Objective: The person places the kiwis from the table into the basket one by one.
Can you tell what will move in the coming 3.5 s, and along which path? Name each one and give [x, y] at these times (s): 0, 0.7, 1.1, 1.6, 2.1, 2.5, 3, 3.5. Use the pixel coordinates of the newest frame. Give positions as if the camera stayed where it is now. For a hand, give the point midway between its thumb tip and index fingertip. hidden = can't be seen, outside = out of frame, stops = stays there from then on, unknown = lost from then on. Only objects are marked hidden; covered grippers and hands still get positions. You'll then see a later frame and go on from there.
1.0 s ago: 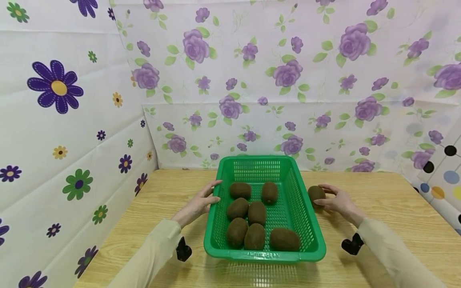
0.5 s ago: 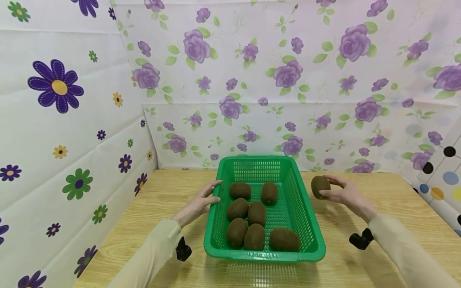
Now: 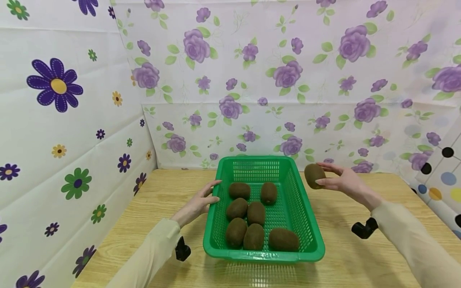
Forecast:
brown kiwi: [315, 176] [288, 185] [277, 200] [275, 212] [276, 217] stops
right hand: [314, 172] [286, 180] [272, 194] [270, 206] [270, 211] [270, 210] [269, 212] [269, 214]

